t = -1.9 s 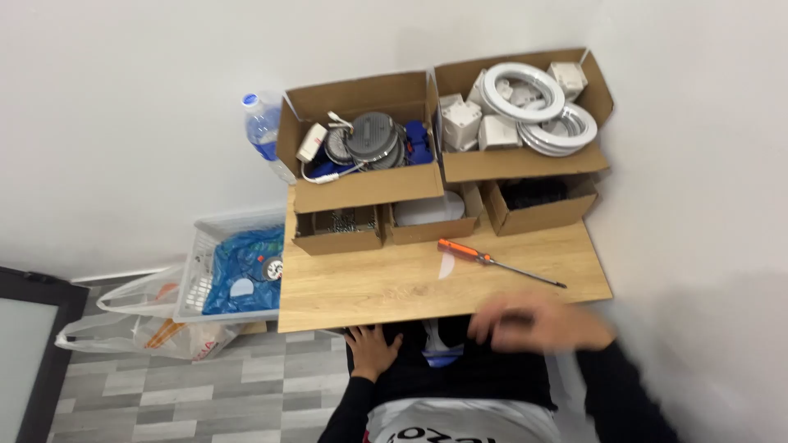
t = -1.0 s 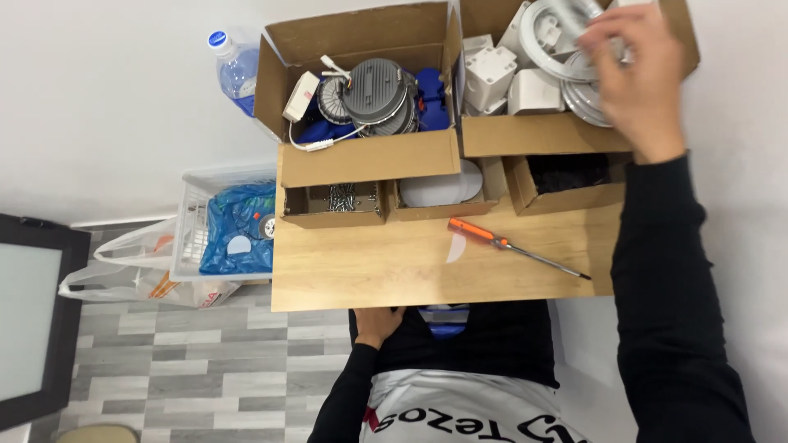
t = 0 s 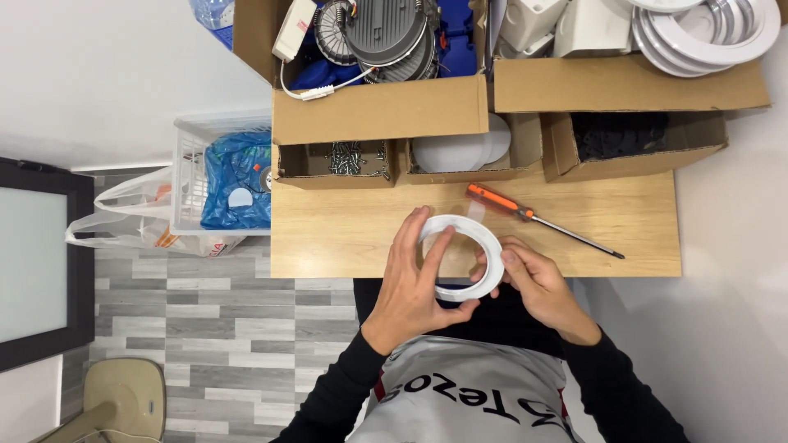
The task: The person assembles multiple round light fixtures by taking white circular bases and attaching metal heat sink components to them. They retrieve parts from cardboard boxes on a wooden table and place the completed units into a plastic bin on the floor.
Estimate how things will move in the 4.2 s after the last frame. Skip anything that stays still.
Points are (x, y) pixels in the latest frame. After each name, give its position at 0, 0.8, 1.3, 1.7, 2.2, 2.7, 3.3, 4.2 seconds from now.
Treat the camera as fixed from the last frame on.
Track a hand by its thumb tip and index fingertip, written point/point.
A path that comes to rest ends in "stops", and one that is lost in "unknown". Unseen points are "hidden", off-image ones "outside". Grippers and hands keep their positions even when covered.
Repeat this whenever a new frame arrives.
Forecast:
orange-handled screwdriver: (531, 215) (538, 208) (563, 200) stops
frosted diffuser disc: hidden hidden hidden hidden hidden hidden (497, 137) (457, 245)
left hand: (477, 298)/(455, 225) (465, 298)/(446, 217) (478, 258)/(474, 208) (474, 161)/(453, 142) (489, 152)/(459, 151) (471, 152)/(469, 153) (516, 166)/(493, 102) (458, 284)/(462, 238)
right hand: (505, 252)/(479, 268) (532, 217)/(533, 204) (553, 209)/(559, 190) stops

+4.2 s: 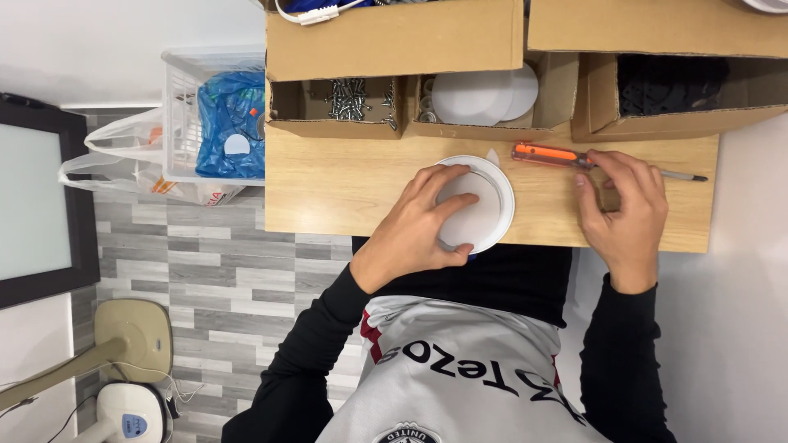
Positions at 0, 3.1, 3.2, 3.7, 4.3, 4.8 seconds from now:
frosted diffuser disc: (468, 207) (439, 266) (439, 266) (439, 266) hidden hidden
grey ribbed LED heat sink: hidden (184, 135) (329, 208) (470, 240) (470, 200) (462, 202)
left hand: (467, 248)/(476, 200) (280, 253)/(99, 29) (351, 297)/(290, 149) (462, 246)/(442, 205) (448, 220)/(449, 171) (441, 217)/(443, 175)
right hand: (581, 174)/(588, 156) (587, 173)/(596, 158) (581, 182)/(589, 166) (484, 262)/(523, 226) (499, 212)/(510, 171) (482, 220)/(490, 181)

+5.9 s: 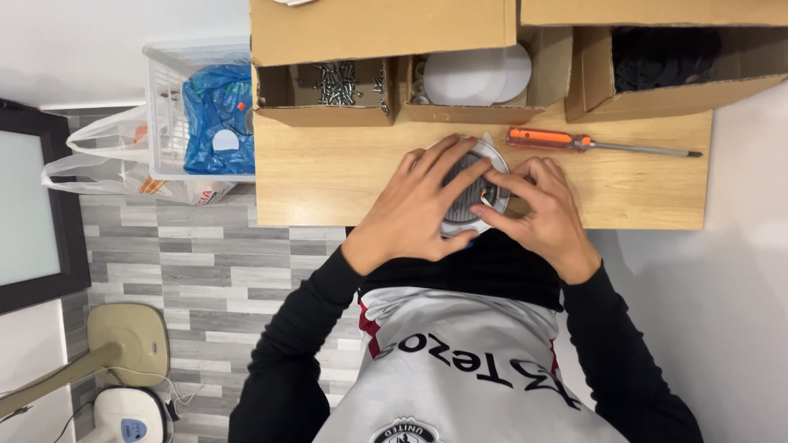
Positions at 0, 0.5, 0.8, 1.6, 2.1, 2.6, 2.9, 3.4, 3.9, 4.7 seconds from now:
white plastic ring base: (465, 187) (470, 189) (510, 221) (504, 229) (465, 219) (288, 203) (166, 141) (206, 97) (211, 105) (214, 103)
frosted diffuser disc: hidden hidden hidden hidden hidden (290, 202) (167, 141) (207, 97) (212, 105) (214, 103)
grey ribbed LED heat sink: (465, 188) (472, 194) (476, 217) (479, 224) (448, 213) (288, 220) hidden hidden hidden hidden
left hand: (472, 236)/(492, 162) (485, 217)/(493, 154) (493, 254)/(499, 169) (480, 254)/(479, 178) (447, 261)/(440, 165) (249, 222)/(269, 179) (139, 161)/(152, 138) (202, 112)/(210, 111) (211, 116)/(215, 127) outside
right hand: (476, 209)/(486, 174) (479, 215)/(500, 166) (520, 269)/(543, 165) (502, 280)/(519, 158) (466, 261)/(480, 144) (446, 240)/(451, 177) (447, 216)/(453, 184) (449, 212)/(459, 189) (443, 212)/(454, 198) (450, 209)/(462, 196)

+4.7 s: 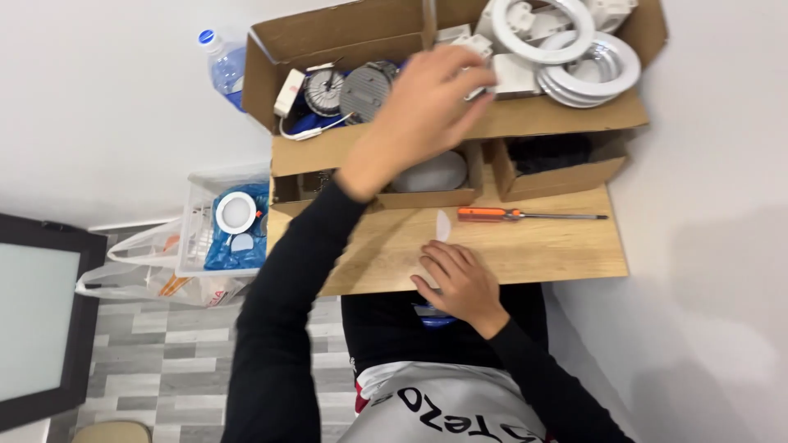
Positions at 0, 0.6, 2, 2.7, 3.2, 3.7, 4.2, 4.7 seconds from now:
white plastic ring base: (542, 25) hidden (429, 256) (426, 255) (427, 256) (414, 248) (426, 246) (431, 253)
frosted diffuser disc: hidden hidden hidden hidden (411, 165) (473, 194) (436, 256) (437, 260)
left hand: (489, 94)/(490, 83) (505, 20)/outside (409, 239)/(413, 233) (408, 239)/(413, 233) (407, 241)/(411, 232) (407, 244)/(400, 225) (454, 283)/(434, 228) (447, 288)/(433, 232)
right hand: (413, 273)/(422, 261) (414, 273)/(424, 260) (367, 178)/(397, 204) (374, 184)/(404, 207) (434, 158)/(424, 152) (495, 189)/(496, 188) (449, 249)/(452, 231) (484, 232)/(474, 230)

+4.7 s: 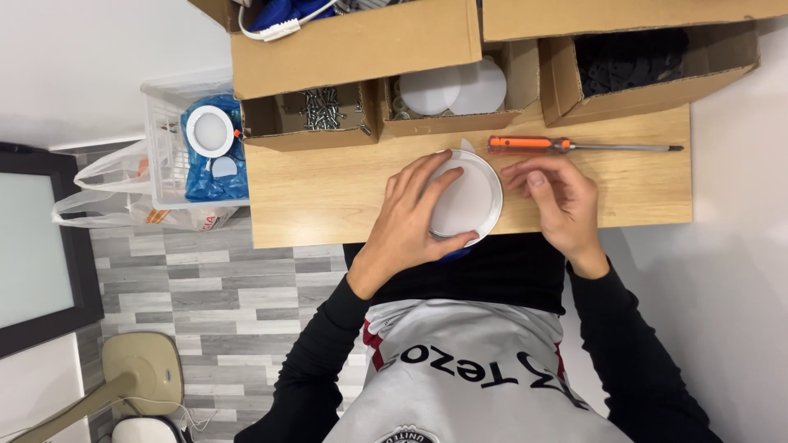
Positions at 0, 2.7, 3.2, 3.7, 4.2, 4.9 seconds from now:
white plastic ring base: (459, 199) (441, 200) stops
frosted diffuser disc: (461, 199) (423, 226) (423, 226) (423, 226) hidden hidden
grey ribbed LED heat sink: hidden outside (335, 374) (470, 221) (447, 197) (442, 195)
left hand: (474, 236)/(461, 170) outside (334, 399)/(299, 248) (442, 218)/(419, 216) (428, 199)/(407, 186) (430, 208)/(426, 168)
right hand: (528, 170)/(513, 166) (524, 172)/(511, 173) (498, 320)/(522, 261) (522, 232)/(533, 199) (495, 186)/(493, 162) (467, 205)/(475, 170)

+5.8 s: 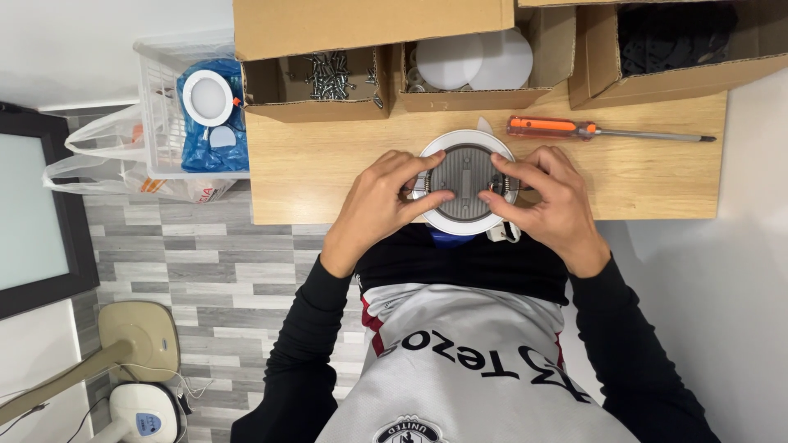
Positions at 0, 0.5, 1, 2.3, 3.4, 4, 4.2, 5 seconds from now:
white plastic ring base: (467, 182) (478, 181) (493, 194) (512, 261) (355, 288) (104, 247) (14, 179) (203, 153)
frosted diffuser disc: hidden hidden hidden hidden hidden (86, 256) (0, 184) (201, 151)
grey ribbed LED heat sink: (467, 182) (474, 183) (478, 194) (477, 246) (409, 249) hidden hidden (224, 152)
left hand: (447, 196)/(445, 156) (477, 224)/(498, 158) (495, 227)/(507, 164) (479, 288)/(488, 201) (398, 328)/(385, 215) (88, 279)/(90, 229) (9, 231)/(15, 182) (204, 158)/(214, 145)
right hand: (487, 191)/(495, 160) (483, 194)/(496, 169) (535, 188)/(527, 161) (485, 319)/(511, 176) (447, 286)/(424, 163) (417, 236)/(417, 166) (423, 218)/(425, 175) (414, 208)/(423, 182)

